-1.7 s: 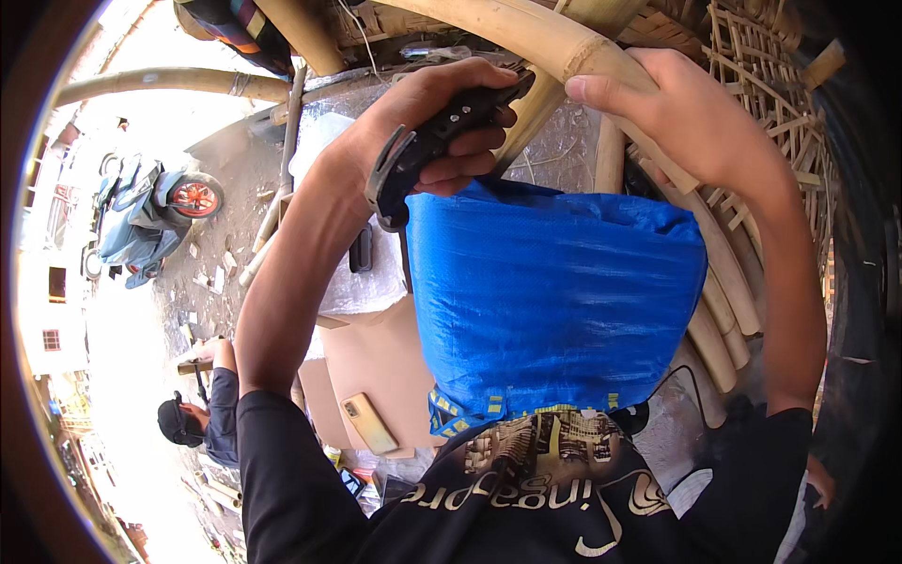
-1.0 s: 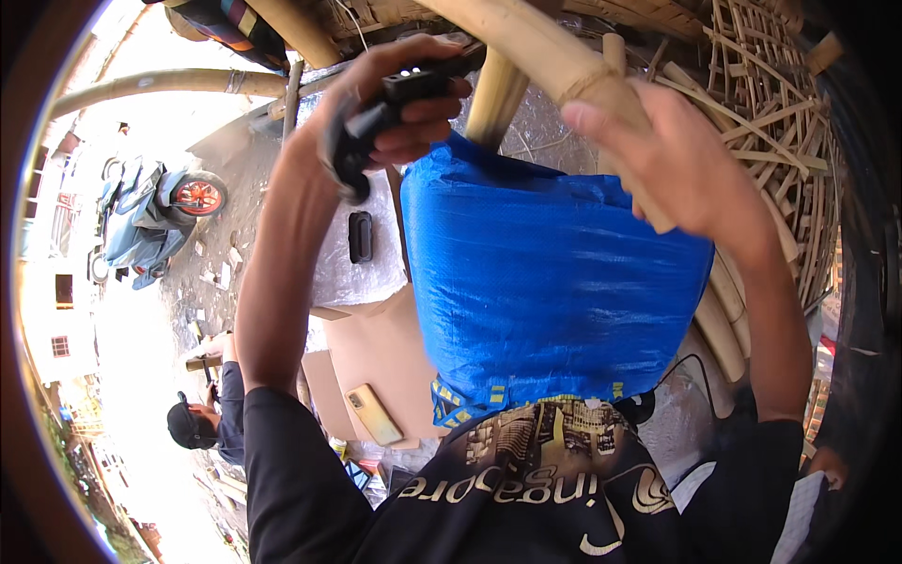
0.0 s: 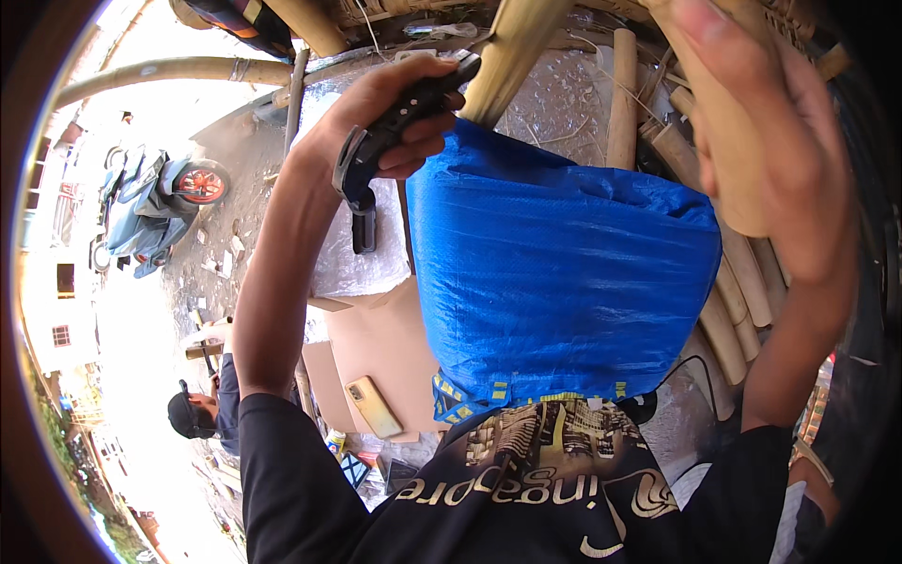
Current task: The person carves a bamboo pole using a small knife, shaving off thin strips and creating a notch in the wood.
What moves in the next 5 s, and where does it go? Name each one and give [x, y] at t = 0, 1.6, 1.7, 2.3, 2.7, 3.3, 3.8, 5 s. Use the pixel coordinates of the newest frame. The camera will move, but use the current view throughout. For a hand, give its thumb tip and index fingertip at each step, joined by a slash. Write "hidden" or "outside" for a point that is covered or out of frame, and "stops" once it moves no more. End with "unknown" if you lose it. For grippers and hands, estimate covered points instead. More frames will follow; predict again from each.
black multi-tool knife with hammer head: [403, 116] [514, 73] [528, 65] [481, 96] [481, 116] [462, 122] [463, 114] [523, 65]
tan bamboo stick: [712, 85] [552, 2] outside outside [634, 34] [601, 64] [554, 92] [719, 157]
split greenish bamboo section: [510, 54] [510, 54] [510, 54] [510, 54] [510, 54] [510, 54] [510, 54] [573, 44]
left hand: [454, 56]/[449, 106] [545, 33]/[550, 68] [546, 33]/[550, 68] [506, 52]/[508, 87] [506, 74]/[510, 108] [496, 86]/[493, 117] [476, 79]/[483, 111] [534, 67]/[528, 84]
right hand: [651, 41]/[657, 90] [625, 62]/[663, 59] [621, 64]/[661, 60] [600, 28]/[637, 25] [615, 68]/[639, 74] [591, 124]/[617, 127] [610, 175]/[625, 189] [554, 109]/[551, 111]

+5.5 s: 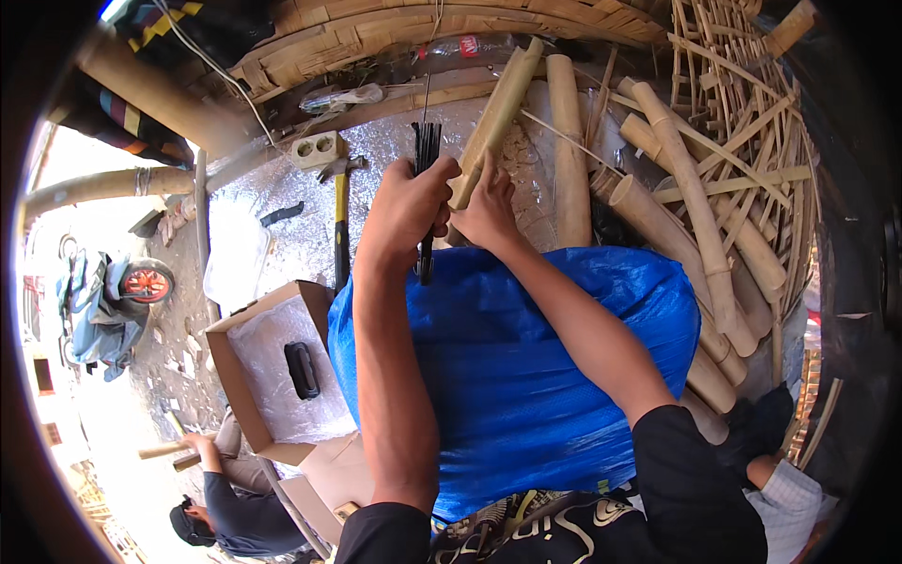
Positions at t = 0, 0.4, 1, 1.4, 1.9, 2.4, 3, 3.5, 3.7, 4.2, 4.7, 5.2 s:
black multi-tool knife with hammer head: [426, 190] [423, 184] [415, 166] [416, 141] [471, 149] [506, 163] [500, 222] [497, 254] [507, 247] [462, 227] [440, 248] [458, 256]
split greenish bamboo section: [498, 124] [504, 125] [500, 80] [439, 38] [496, 52] [612, 88] [635, 131] [608, 109] [608, 114] [532, 130] [531, 165] [631, 179]
left hand: [455, 165]/[446, 182] [455, 169]/[449, 184] [451, 144]/[442, 167] [479, 109]/[467, 116] [539, 163]/[502, 177] [573, 188]/[532, 176] [563, 246]/[513, 253] [548, 278]/[504, 305] [553, 265]/[519, 292] [498, 244]/[465, 271] [483, 253]/[460, 245] [502, 262]/[478, 248]
right hand: [436, 209]/[491, 155] [471, 196]/[496, 153] [486, 173]/[505, 157] [491, 185]/[514, 165] [695, 40]/outside outside outside outside outside outside outside [699, 191]/[710, 131]

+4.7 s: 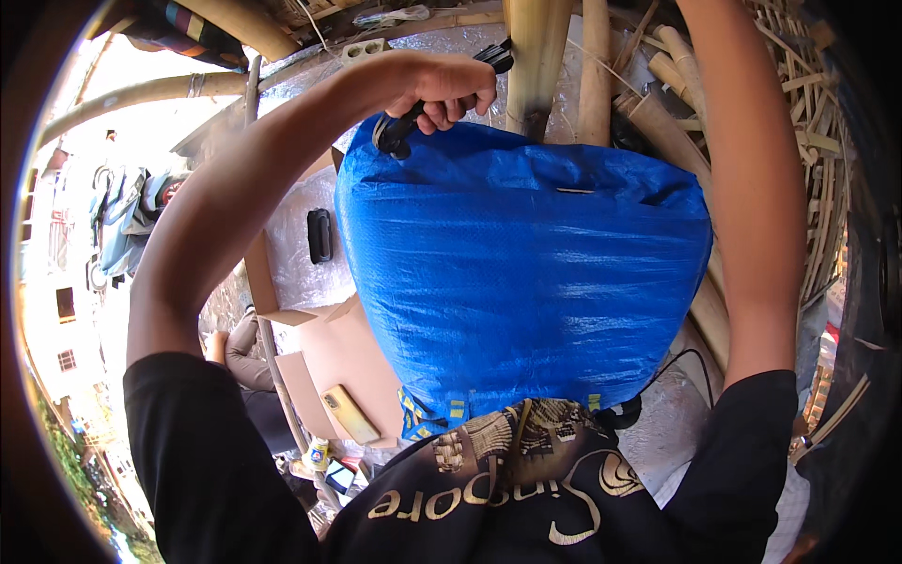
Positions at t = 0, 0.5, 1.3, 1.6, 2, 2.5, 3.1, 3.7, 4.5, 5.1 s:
black multi-tool knife with hammer head: [444, 96] [460, 106] [452, 112] [465, 88] [482, 36] [498, 44] [494, 54] [500, 67] [508, 69] [502, 85]
split greenish bamboo section: [537, 56] [561, 9] [553, 22] [591, 19] [628, 20] [648, 8] [656, 19] [647, 24] [657, 34] [658, 5]
left hand: [483, 107]/[460, 92] [500, 118]/[477, 98] [513, 114]/[462, 118] [419, 32]/[477, 93] [424, 102]/[477, 55] [443, 10]/[486, 28] [431, 25]/[496, 37] [429, 37]/[500, 53] [453, 29]/[509, 54] [451, 61]/[485, 71]
right hand: outside [668, 53]/[689, 24] unknown

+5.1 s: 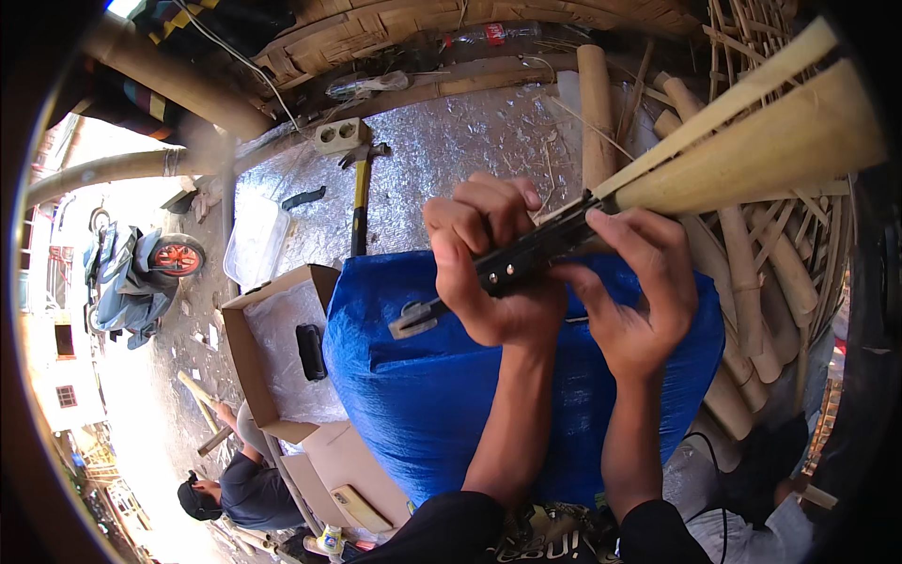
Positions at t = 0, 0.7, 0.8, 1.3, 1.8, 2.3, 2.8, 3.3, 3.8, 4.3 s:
black multi-tool knife with hammer head: [507, 264] [545, 309] [536, 299] [516, 258] [486, 229] [481, 234] [462, 226] [462, 266] [445, 277] [454, 279]
tan bamboo stick: [734, 240] [734, 240] [734, 240] [734, 240] [734, 240] [734, 240] [725, 186] hidden [559, 274] [632, 339]
split greenish bamboo section: [733, 148] [670, 181] [664, 172] [675, 118] [598, 138] [663, 130] [597, 127] [686, 124] [660, 69] [708, 97]
left hand: [438, 253]/[485, 245] [526, 381]/[543, 297] [519, 337]/[532, 283] [555, 229]/[531, 208] [455, 202]/[480, 204] [478, 206]/[491, 207] [344, 236]/[439, 252] [435, 188]/[492, 264] [433, 206]/[483, 252] [393, 240]/[455, 286]
right hand: [562, 263]/[594, 217] [582, 290]/[607, 243] [583, 288]/[605, 254] [564, 265]/[578, 245] [604, 259]/[598, 257] [792, 180]/[813, 167] [729, 277]/[761, 277] [754, 477]/[771, 425] [612, 413]/[632, 379] [630, 400]/[649, 363]

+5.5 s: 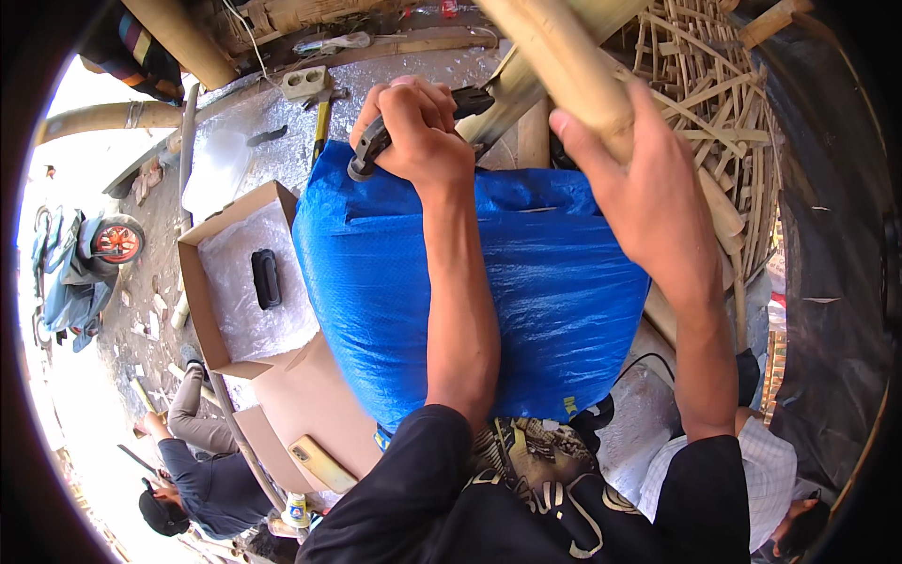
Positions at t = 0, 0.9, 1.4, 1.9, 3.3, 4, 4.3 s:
black multi-tool knife with hammer head: [409, 120] [363, 153] [269, 166] [301, 176] [329, 174] [325, 169] [316, 175]
tan bamboo stick: [585, 85] [465, 113] [372, 124] [375, 123] [475, 81] [439, 145] [426, 147]
split greenish bamboo section: [519, 85] [505, 67] [412, 73] [426, 69] [423, 101] [453, 45] [451, 68]
left hand: [404, 80]/[429, 122] [347, 111]/[372, 149] [281, 105]/[304, 139] [203, 191]/[256, 178] [272, 161]/[311, 173] [293, 128]/[284, 86] [270, 145]/[267, 99]
right hand: [565, 119]/[612, 101] [490, 169]/[536, 136] [394, 190]/[447, 159] [389, 181]/[441, 172] [445, 138]/[495, 125] [448, 191]/[498, 176] [435, 197]/[488, 177]

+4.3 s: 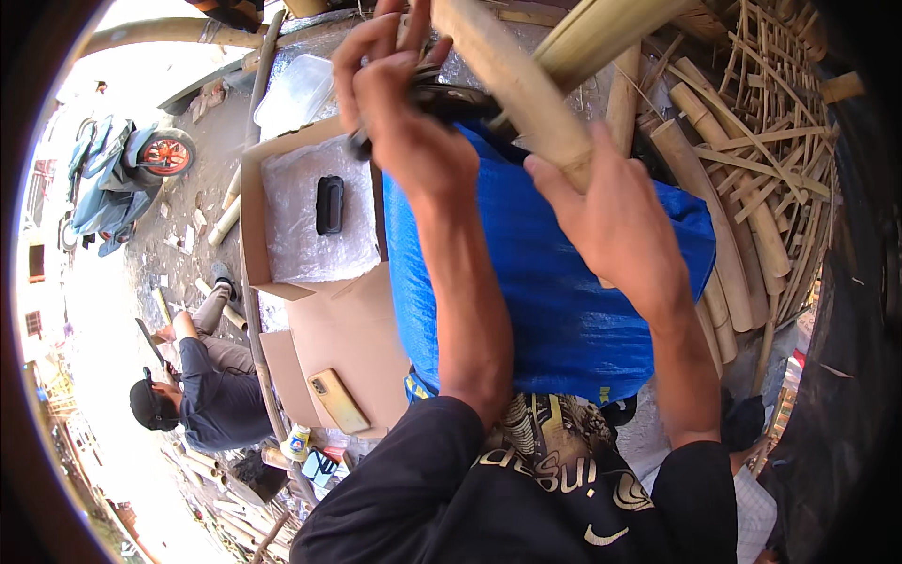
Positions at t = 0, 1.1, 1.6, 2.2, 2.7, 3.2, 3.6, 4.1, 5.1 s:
black multi-tool knife with hammer head: [434, 102] [338, 75] [434, 36] [548, 11] outside [499, 20] outside [465, 4] [440, 29]
tan bamboo stick: [536, 106] [489, 125] [704, 108] [613, 40] [586, 41] [566, 58] [575, 55] [573, 78] [538, 95]
split greenish bamboo section: [589, 39] [502, 37] [561, 9] [640, 10] [609, 3] [604, 29] [600, 21] [602, 45] [589, 39]
left hand: [396, 60]/[396, 18] [349, 20]/[345, 32] outside outside outside outside outside outside outside
right hand: [542, 153]/[586, 149] [488, 160]/[532, 158] [699, 205]/[679, 180] [635, 113]/[648, 120] [580, 60]/[608, 66] [562, 72]/[590, 80] [565, 63]/[588, 70] [556, 78]/[569, 97] [531, 116]/[551, 134]

